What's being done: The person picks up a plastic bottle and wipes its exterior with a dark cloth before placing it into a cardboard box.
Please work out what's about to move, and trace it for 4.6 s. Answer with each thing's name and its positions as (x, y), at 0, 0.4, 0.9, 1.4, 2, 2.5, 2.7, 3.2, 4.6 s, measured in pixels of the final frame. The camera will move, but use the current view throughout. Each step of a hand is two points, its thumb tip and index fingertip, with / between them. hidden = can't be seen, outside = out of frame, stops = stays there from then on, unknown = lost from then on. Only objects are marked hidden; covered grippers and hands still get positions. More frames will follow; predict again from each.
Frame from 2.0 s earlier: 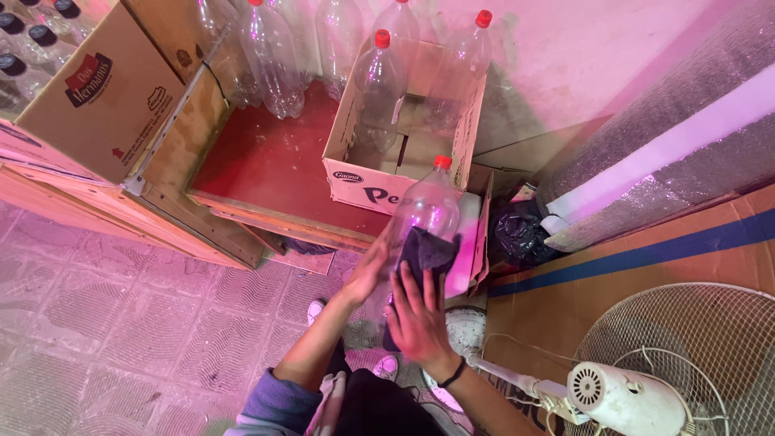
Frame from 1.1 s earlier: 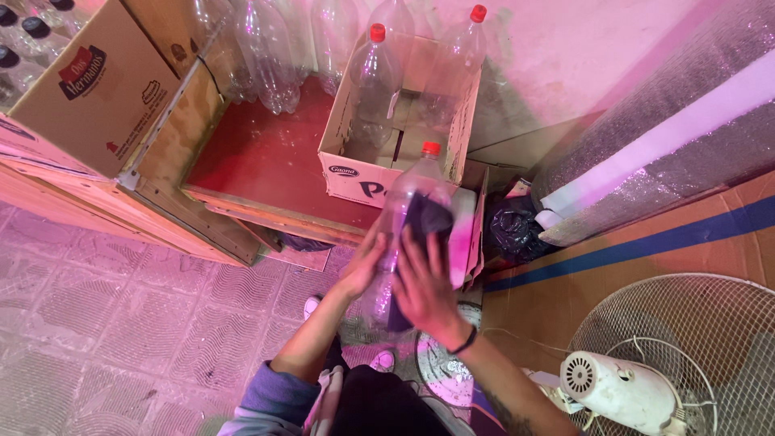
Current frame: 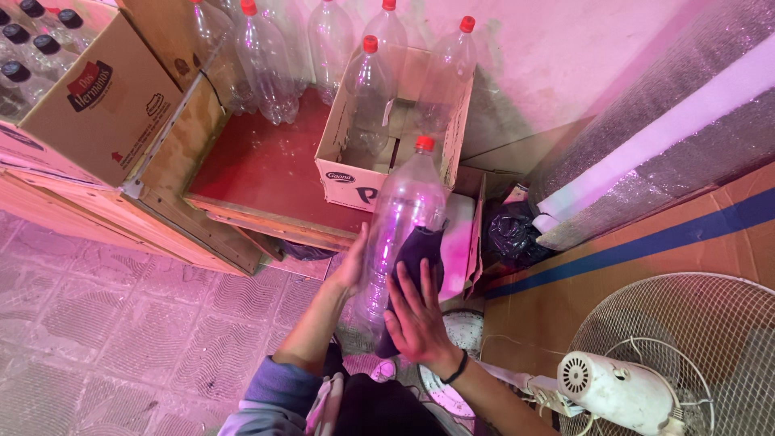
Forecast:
dark cloth: (413, 279) (425, 255) (435, 254) (467, 255) (464, 221) (454, 219) (455, 225) (431, 255) (321, 143)
clear plastic bottle with red cap: (398, 236) (406, 233) (424, 226) (438, 98) (437, 101) (438, 117) (439, 115) (438, 106) (438, 106)
left hand: (365, 224)/(398, 218) (394, 231)/(398, 209) (413, 230)/(403, 201) (427, 133)/(392, 79) (433, 138)/(416, 90) (431, 155)/(415, 102) (435, 153)/(406, 108) (360, 159)/(356, 142) (291, 99)/(242, 58)
right hand: (385, 315)/(388, 277) (392, 281)/(397, 244) (406, 276)/(407, 242) (483, 256)/(482, 230) (482, 212)/(482, 200) (469, 210)/(471, 198) (471, 219)/(471, 205) (449, 246)/(443, 226) (336, 135)/(332, 125)

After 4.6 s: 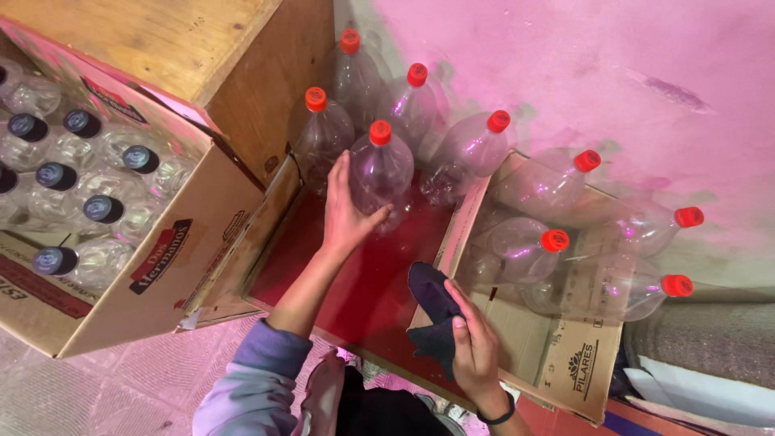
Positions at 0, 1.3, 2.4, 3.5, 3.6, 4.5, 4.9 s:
dark cloth: (434, 317) outside outside outside outside outside outside
clear plastic bottle with red cap: (380, 176) outside outside outside outside outside outside
left hand: (392, 207)/(344, 154) (449, 410)/(487, 396) outside/(513, 375) outside/(527, 402) outside/(523, 402) outside/(517, 381) (483, 423)/(504, 389)
right hand: (459, 319)/(449, 288) outside outside/(568, 423) outside outside outside outside

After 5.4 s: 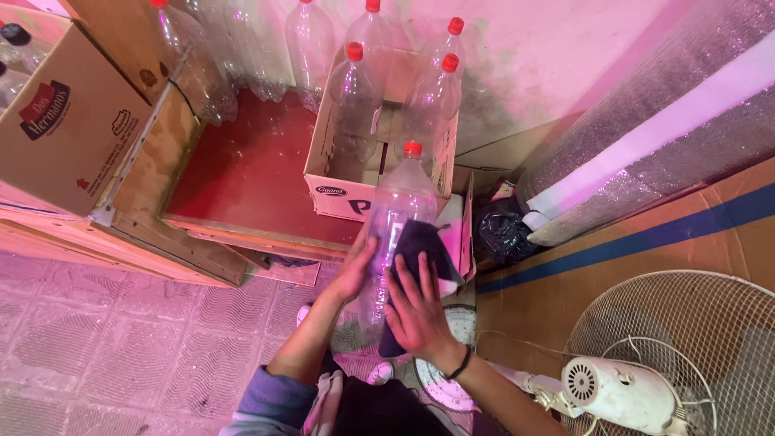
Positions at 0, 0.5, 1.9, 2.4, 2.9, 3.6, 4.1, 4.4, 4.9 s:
dark cloth: (418, 272) (417, 249) (438, 219) (433, 225) (414, 274) (448, 220) (448, 229) (421, 304) (461, 306)
clear plastic bottle with red cap: (396, 240) (404, 238) (406, 245) (409, 240) (394, 227) (420, 241) (426, 227) (421, 192) (433, 100)
left hand: (375, 239)/(376, 206) (396, 241)/(386, 208) (395, 244)/(382, 206) (401, 237)/(384, 196) (349, 213)/(389, 211) (407, 245)/(399, 217) (405, 231)/(400, 202) (405, 218)/(377, 174) (422, 141)/(386, 81)
right hand: (384, 309)/(384, 271) (385, 275)/(392, 239) (408, 235)/(420, 194) (401, 240)/(422, 200) (389, 299)/(398, 259) (419, 233)/(436, 193) (411, 248)/(419, 211) (423, 303)/(417, 281) (470, 298)/(465, 272)

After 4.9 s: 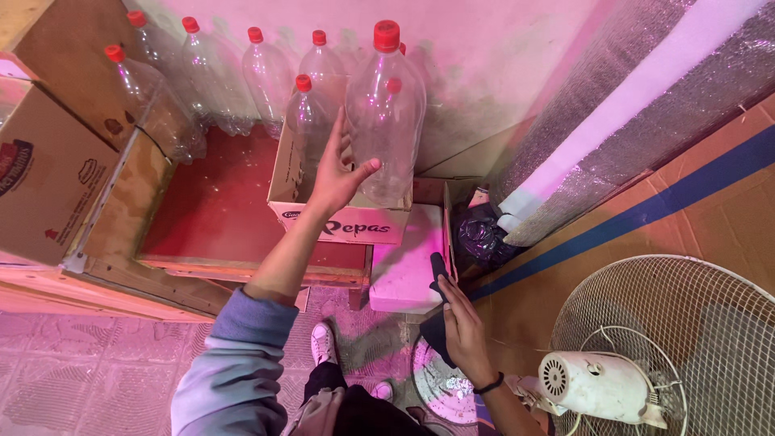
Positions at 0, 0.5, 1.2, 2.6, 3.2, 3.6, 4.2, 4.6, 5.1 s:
dark cloth: (438, 315) (429, 284) (424, 260) (333, 271) (249, 188) (249, 174) (237, 176) (318, 233) (369, 240)
clear plastic bottle with red cap: (385, 121) (396, 153) (392, 176) (376, 161) stops
clear plastic bottle with red cap: (159, 107) (159, 107) (159, 107) (159, 107) (175, 113) (183, 117) (214, 146) (293, 207) (348, 219)
left hand: (380, 160)/(340, 108) (387, 185)/(373, 147) (380, 209)/(368, 177) (200, 168)/(147, 148) (209, 138)/(146, 124) (208, 140)/(147, 124) (205, 163)/(198, 144) (259, 209)/(290, 189) (342, 221)/(330, 195)
right hand: (446, 307)/(439, 281) (437, 277)/(434, 257) (436, 249)/(434, 233) (341, 259)/(328, 248) (261, 180)/(250, 172) (259, 165)/(252, 160) (234, 211)/(218, 183) (313, 265)/(307, 226) (348, 271)/(350, 234)

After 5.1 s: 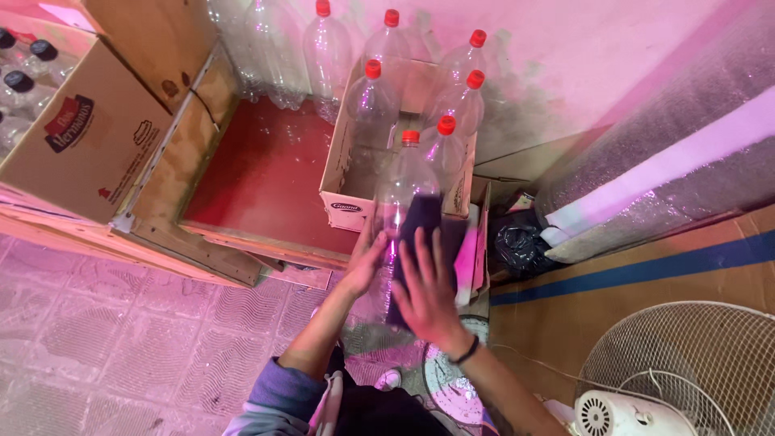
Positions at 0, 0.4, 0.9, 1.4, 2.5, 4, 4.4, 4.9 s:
dark cloth: (417, 252) (426, 250) (423, 287) (430, 288) (446, 260) (448, 241) (458, 233) (430, 278)
clear plastic bottle with red cap: (398, 228) (415, 235) (405, 232) (414, 249) (417, 262) (423, 253) (433, 256) (420, 228)
left hand: (392, 230)/(379, 196) (406, 240)/(387, 208) (361, 236)/(406, 213) (398, 248)/(394, 214) (390, 256)/(407, 222) (410, 247)/(414, 208) (413, 248)/(413, 218) (380, 208)/(396, 194)
right hand: (390, 282)/(398, 243) (400, 272)/(410, 236) (407, 315)/(415, 275) (398, 321)/(405, 284) (432, 273)/(435, 235) (423, 262)/(439, 216) (431, 250)/(445, 210) (404, 308)/(405, 267)

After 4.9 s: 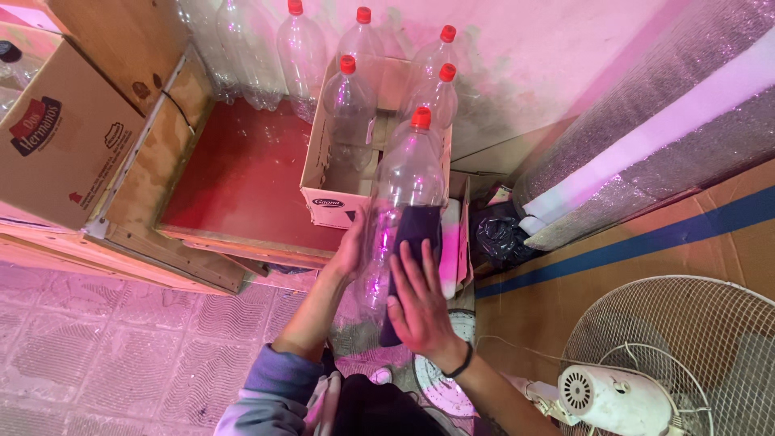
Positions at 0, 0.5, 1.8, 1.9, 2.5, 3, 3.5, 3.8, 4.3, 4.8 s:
dark cloth: (414, 266) (419, 263) (441, 244) (425, 276) (429, 270) (448, 230) (452, 224) (429, 267) (440, 228) (441, 229)
clear plastic bottle with red cap: (402, 218) (402, 233) (411, 249) (406, 246) (424, 229) (421, 250) (426, 249) (425, 221) (417, 252) (418, 250)
left hand: (362, 201)/(377, 188) (382, 229)/(378, 200) (388, 235)/(399, 206) (383, 235)/(386, 207) (398, 230)/(393, 200) (392, 236)/(409, 214) (406, 240)/(407, 214) (392, 228)/(396, 203) (390, 239)/(402, 212) (401, 243)/(397, 211)
right hand: (390, 297)/(389, 257) (381, 289)/(391, 249) (422, 259)/(444, 217) (393, 300)/(408, 260) (401, 293)/(406, 258) (433, 245)/(442, 206) (426, 238)/(439, 202) (404, 288)/(405, 256) (423, 242)/(431, 205) (413, 248)/(427, 210)

